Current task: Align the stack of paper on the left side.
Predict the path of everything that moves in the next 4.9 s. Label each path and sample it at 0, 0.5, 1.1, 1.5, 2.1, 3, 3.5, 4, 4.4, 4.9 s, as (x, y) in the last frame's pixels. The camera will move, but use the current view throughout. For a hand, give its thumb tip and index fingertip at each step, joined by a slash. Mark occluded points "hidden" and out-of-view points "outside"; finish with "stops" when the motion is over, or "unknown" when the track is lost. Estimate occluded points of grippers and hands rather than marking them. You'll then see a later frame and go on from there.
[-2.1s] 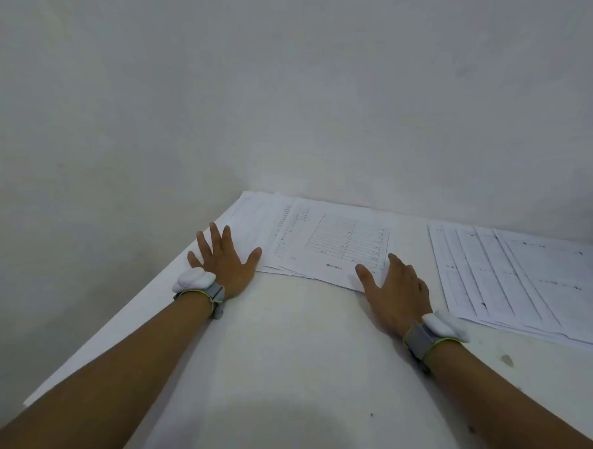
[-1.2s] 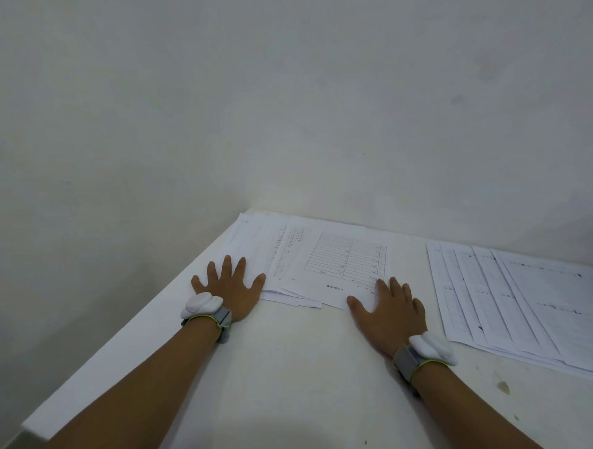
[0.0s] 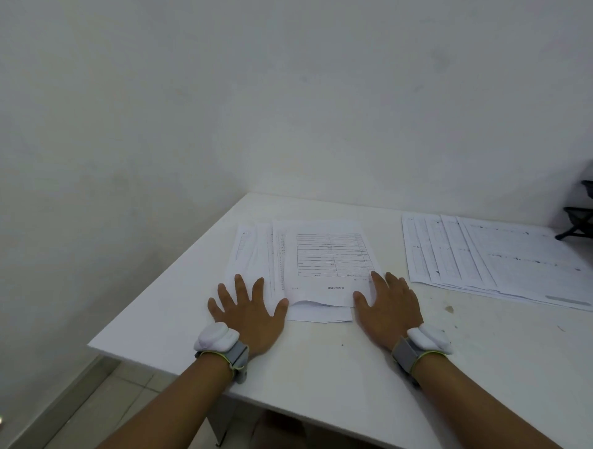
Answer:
stack of white papers with a printed table: (304, 268) (310, 283) (314, 292) (313, 297) (313, 303) (336, 211) (336, 219) (331, 218) (331, 227) (333, 226)
left hand: (282, 297)/(257, 284) (292, 310)/(267, 292) (271, 288)/(242, 290) (269, 272)/(255, 283) (266, 289)/(268, 276) (270, 236)/(274, 213) (282, 234)/(276, 222) (275, 222)/(272, 213) (279, 216)/(274, 209) (281, 203)/(262, 196)
right hand: (358, 292)/(375, 273) (365, 302)/(379, 284) (364, 300)/(390, 299) (356, 311)/(380, 294) (356, 314)/(372, 301) (385, 231)/(379, 216) (380, 244)/(379, 229) (381, 232)/(379, 224) (383, 224)/(386, 209) (385, 213)/(399, 188)

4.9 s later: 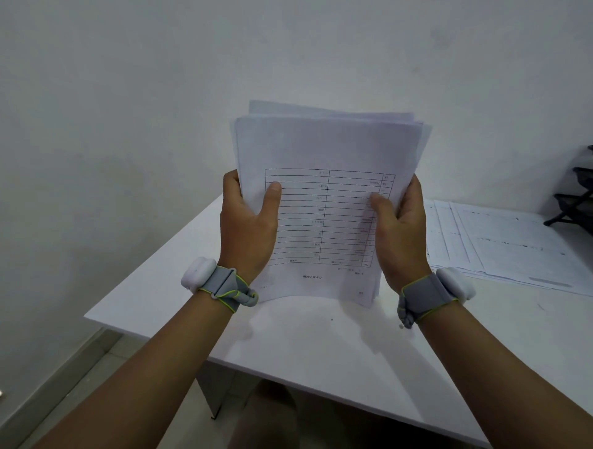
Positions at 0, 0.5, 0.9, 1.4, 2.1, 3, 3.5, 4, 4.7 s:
stack of white papers with a printed table: (326, 204) (324, 200) (323, 207) (317, 204) (316, 205) (305, 243) (302, 234) (291, 217) (288, 206)
left hand: (276, 180)/(257, 173) (270, 163)/(246, 135) (265, 228)/(259, 219) (265, 245)/(263, 236) (266, 265)/(263, 251) (261, 259)/(254, 243) (258, 245)/(254, 233) (253, 227)/(249, 218) (249, 216)/(247, 207)
right hand: (377, 192)/(392, 168) (381, 177)/(398, 142) (366, 240)/(364, 226) (362, 255)/(354, 240) (353, 272)/(350, 251) (337, 267)/(342, 255) (326, 253)/(340, 248) (310, 236)/(326, 233) (308, 226)/(320, 224)

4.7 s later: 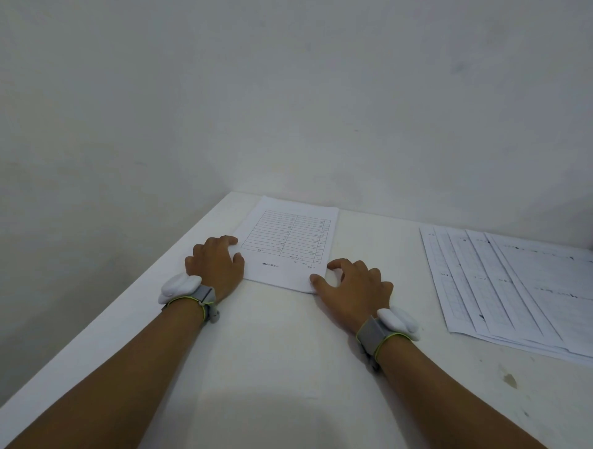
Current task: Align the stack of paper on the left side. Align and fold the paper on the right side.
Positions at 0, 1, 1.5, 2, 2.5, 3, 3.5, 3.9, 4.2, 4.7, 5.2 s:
stack of white grid worksheets: (516, 290) (516, 290) (516, 290) (516, 290) (516, 290) (523, 293) (505, 296) (489, 296) (486, 301) (491, 304) (488, 306)
left hand: (235, 252)/(233, 239) (260, 266)/(241, 258) (347, 358)/(332, 332) (456, 381)/(443, 355) (450, 308)/(422, 287) (448, 316)/(422, 283) (442, 317)/(421, 282) (440, 317)/(415, 294) (443, 318)/(418, 303) (456, 314)/(419, 290) (475, 312)/(427, 294)
right hand: (316, 272)/(330, 266) (327, 264)/(339, 264) (371, 330)/(367, 312) (518, 362)/(517, 340) (552, 356)/(571, 329) (542, 356)/(540, 327) (541, 358)/(534, 337) outside outside outside outside

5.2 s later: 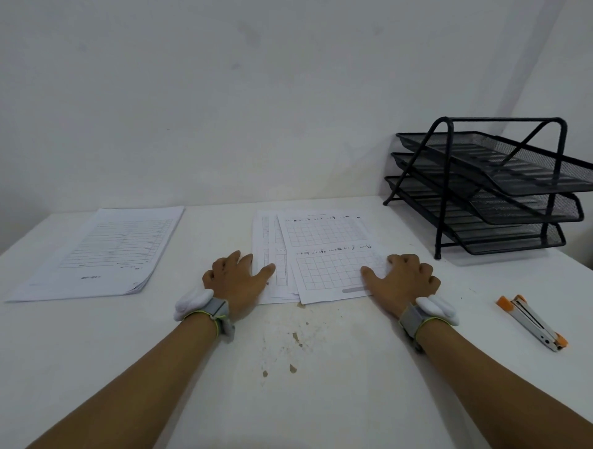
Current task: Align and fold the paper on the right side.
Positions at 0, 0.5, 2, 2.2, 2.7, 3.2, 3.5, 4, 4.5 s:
stack of white grid worksheets: (318, 256) (316, 257) (312, 230) (308, 208) (276, 175) (262, 229) (263, 228) (262, 226) (197, 220)
left hand: (273, 263)/(253, 261) (273, 257)/(272, 268) (260, 263)/(266, 244) (250, 247)/(256, 226) (210, 217)/(213, 199) (191, 207)/(194, 210) (194, 211)/(196, 207) (202, 269)/(198, 258) (131, 261)/(125, 242)
right hand: (365, 270)/(388, 263) (366, 266)/(382, 261) (361, 249)/(365, 245) (349, 228)/(349, 220) (334, 198)/(333, 189) (316, 213)/(314, 206) (315, 215)/(312, 207) (306, 256)/(304, 243) (254, 246)/(248, 236)

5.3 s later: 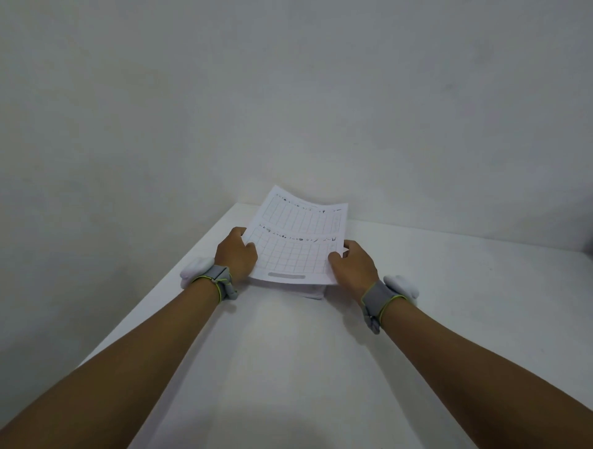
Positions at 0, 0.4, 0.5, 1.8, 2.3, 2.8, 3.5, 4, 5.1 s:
stack of white grid worksheets: (298, 239) (291, 247) (291, 248) (366, 233) (466, 228) (479, 264) (480, 272) (483, 277) (475, 309)
left hand: (248, 242)/(246, 232) (245, 246)/(241, 233) (245, 252)/(239, 241) (305, 254)/(311, 241) (392, 248)/(390, 225) (409, 284)/(404, 269) (412, 292)/(407, 272) (426, 238)/(417, 231) (375, 315)/(363, 294)
right hand: (334, 251)/(338, 243) (322, 258)/(331, 250) (321, 262)/(334, 255) (418, 254)/(410, 246) (539, 268)/(533, 254) (536, 314)/(530, 293) (540, 311)/(542, 297) outside (586, 345)/(579, 325)

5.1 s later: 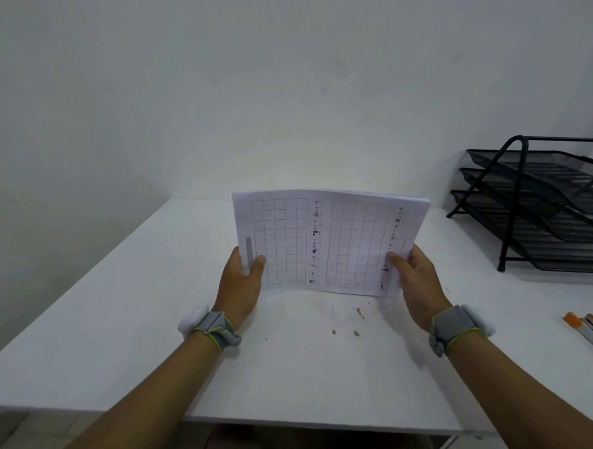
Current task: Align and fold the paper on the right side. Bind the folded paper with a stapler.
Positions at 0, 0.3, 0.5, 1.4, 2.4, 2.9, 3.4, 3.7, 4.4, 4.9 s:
stack of white grid worksheets: (328, 243) (328, 234) (325, 238) (344, 243) (345, 232) (345, 220) stops
white and orange stapler: (582, 326) (582, 326) (582, 326) (582, 326) (582, 326) (582, 326) outside (581, 318) (486, 287) (459, 291)
left hand: (262, 256)/(257, 245) (262, 252)/(254, 238) (259, 255)/(251, 244) (272, 267)/(274, 268) (334, 266)/(344, 278) (343, 253)/(355, 265) (346, 254)/(356, 259) (344, 253)/(355, 259) (344, 253)/(356, 263) (344, 253)/(354, 265)
right hand: (393, 254)/(388, 243) (391, 255)/(387, 242) (389, 257)/(384, 244) (410, 265)/(402, 258) (413, 265)/(404, 261) (509, 290)/(495, 289) (568, 322)/outside (567, 318)/(589, 324) (474, 291)/(500, 284) (469, 275)/(463, 283)

